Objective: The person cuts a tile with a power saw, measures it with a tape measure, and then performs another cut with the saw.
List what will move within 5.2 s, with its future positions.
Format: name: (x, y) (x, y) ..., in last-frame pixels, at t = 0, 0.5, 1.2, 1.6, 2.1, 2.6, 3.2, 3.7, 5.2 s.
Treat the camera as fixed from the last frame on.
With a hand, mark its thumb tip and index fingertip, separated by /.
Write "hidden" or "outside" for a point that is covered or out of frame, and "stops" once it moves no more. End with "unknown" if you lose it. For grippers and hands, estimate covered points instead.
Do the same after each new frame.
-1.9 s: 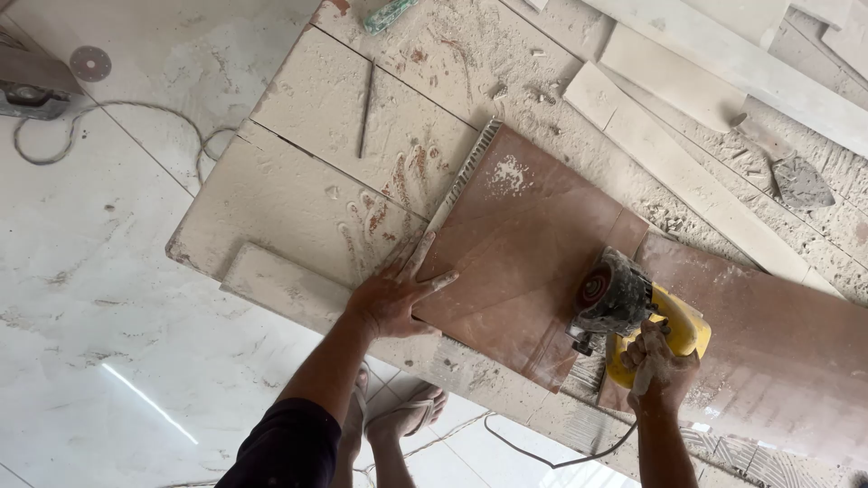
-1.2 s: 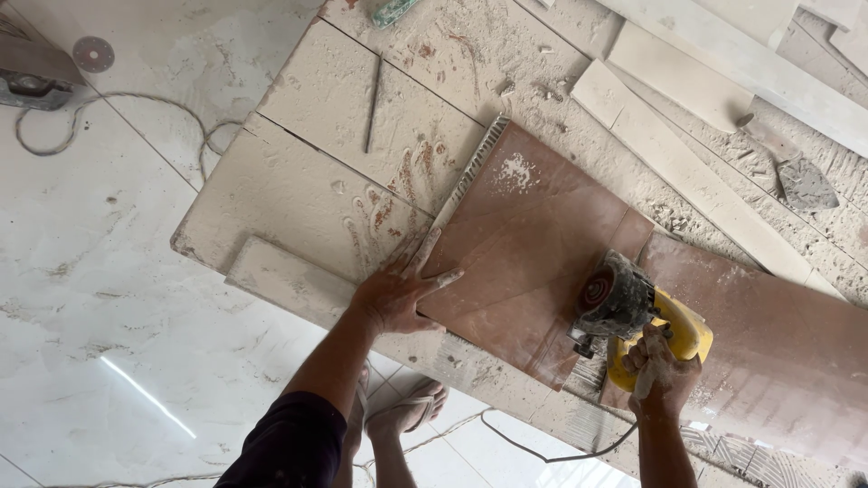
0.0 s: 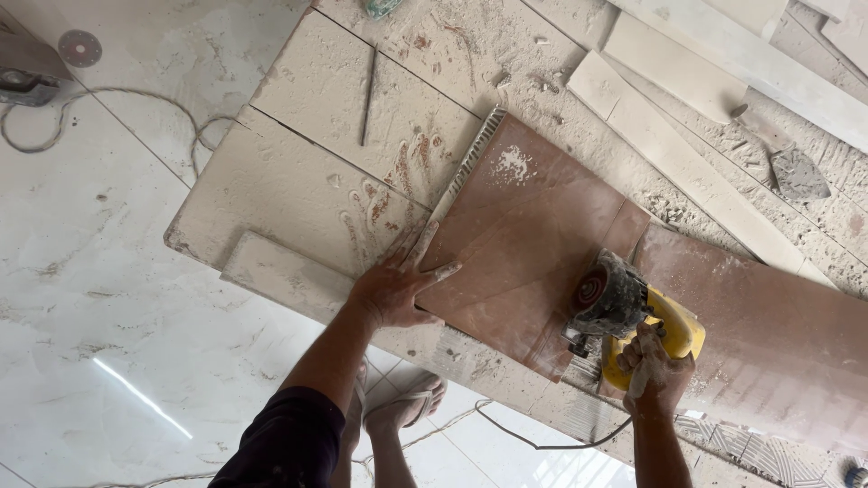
yellow power saw: (629, 313) (628, 316) (627, 319) (624, 320) (623, 323) (623, 324) (621, 327) (618, 329) (615, 335)
right hand: (646, 331)/(643, 326) (644, 335)/(642, 327) (643, 338)/(638, 332) (640, 337)/(639, 332) (638, 339)/(637, 337) (638, 341)/(636, 338) (638, 347)/(634, 342) (635, 348)/(631, 345) (632, 354)/(632, 354)

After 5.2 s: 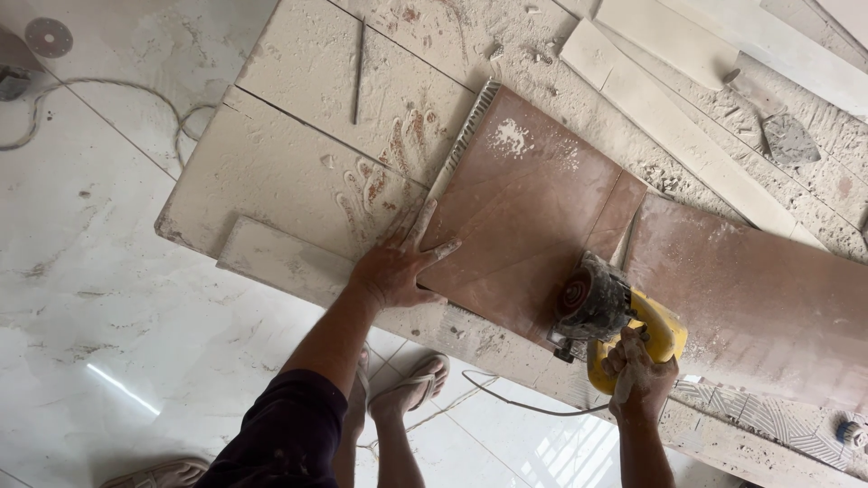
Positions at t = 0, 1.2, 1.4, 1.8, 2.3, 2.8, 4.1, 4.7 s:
yellow power saw: (610, 314) (608, 322) (606, 322) (606, 326) (605, 328) (602, 330) (598, 340) (595, 342)
right hand: (628, 333)/(628, 333) (625, 343)/(623, 339) (626, 346)/(624, 341) (623, 343)/(625, 347) (622, 346)/(623, 349) (623, 353)/(618, 348) (614, 358)/(616, 357) (611, 361)/(609, 359)

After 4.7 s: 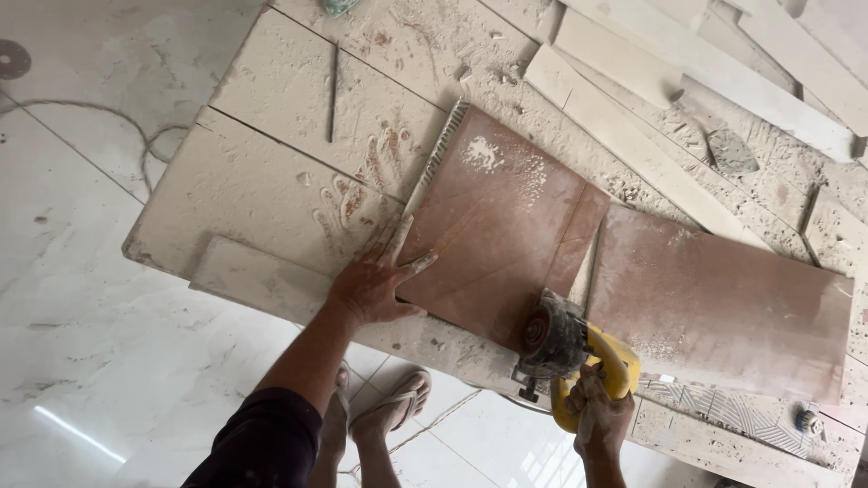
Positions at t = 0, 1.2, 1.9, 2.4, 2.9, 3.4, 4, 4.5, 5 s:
yellow power saw: (571, 352) (564, 361) (563, 364) (564, 360) (562, 359) (578, 382) (634, 421) (656, 409) (657, 393)
left hand: (424, 315)/(434, 251) (421, 315)/(432, 252) (421, 313)/(430, 249) (420, 313)/(430, 250) (420, 311)/(429, 250) (422, 306)/(431, 239) (437, 302)/(441, 223) stops
right hand: (586, 371)/(585, 368) (580, 378)/(582, 379) (580, 379)/(581, 382) (580, 373)/(580, 376) (575, 377)/(576, 376) (604, 398)/(603, 399) (664, 439)/(652, 438) (687, 413)/(679, 412) (689, 380)/(671, 380)

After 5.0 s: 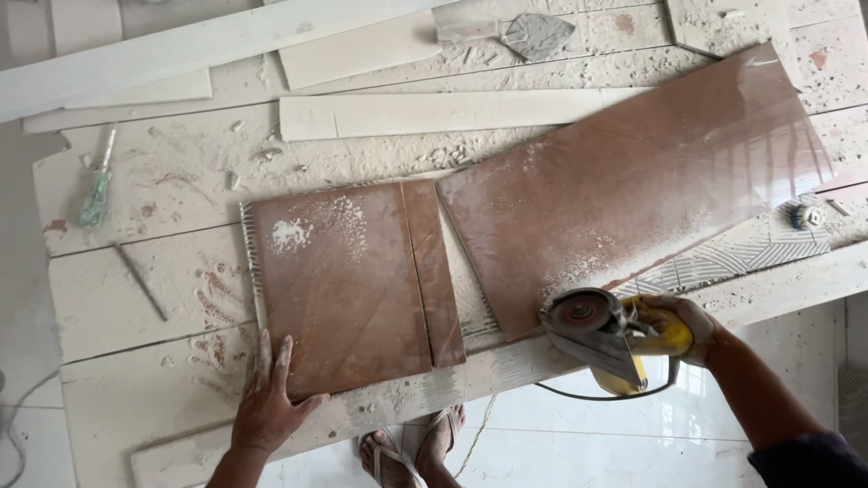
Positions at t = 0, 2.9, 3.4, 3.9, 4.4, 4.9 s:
yellow power saw: (612, 335) (542, 309) stops
tape measure: hidden hidden hidden outside outside (336, 400)

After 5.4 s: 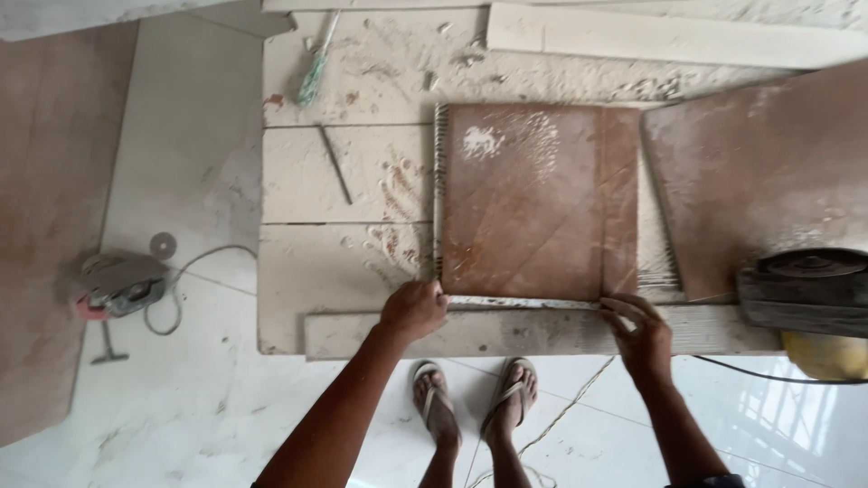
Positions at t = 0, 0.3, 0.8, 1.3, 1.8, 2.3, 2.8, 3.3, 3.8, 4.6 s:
left hand: (443, 298)/(435, 297) (434, 299)/(430, 298) (437, 300)/(437, 299) (433, 298)/(437, 294) (435, 298)/(436, 300) (429, 304)/(435, 302) (424, 304)/(433, 303) stops

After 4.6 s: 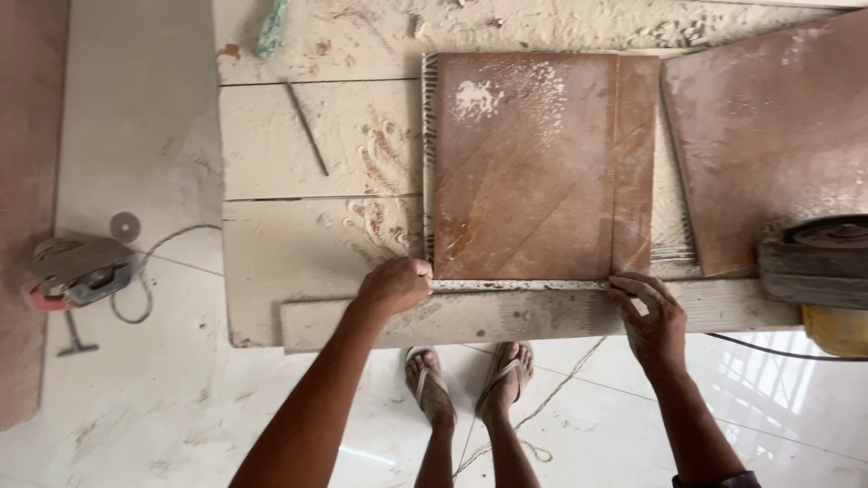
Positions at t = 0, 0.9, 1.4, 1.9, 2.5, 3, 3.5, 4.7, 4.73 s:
right hand: (612, 294)/(615, 280) (610, 295)/(612, 280) (608, 297)/(610, 282) (607, 298)/(611, 284) (609, 302)/(612, 287) (638, 335)/(648, 313) (615, 299)/(621, 285) (608, 287)/(610, 274) (607, 287)/(609, 274)

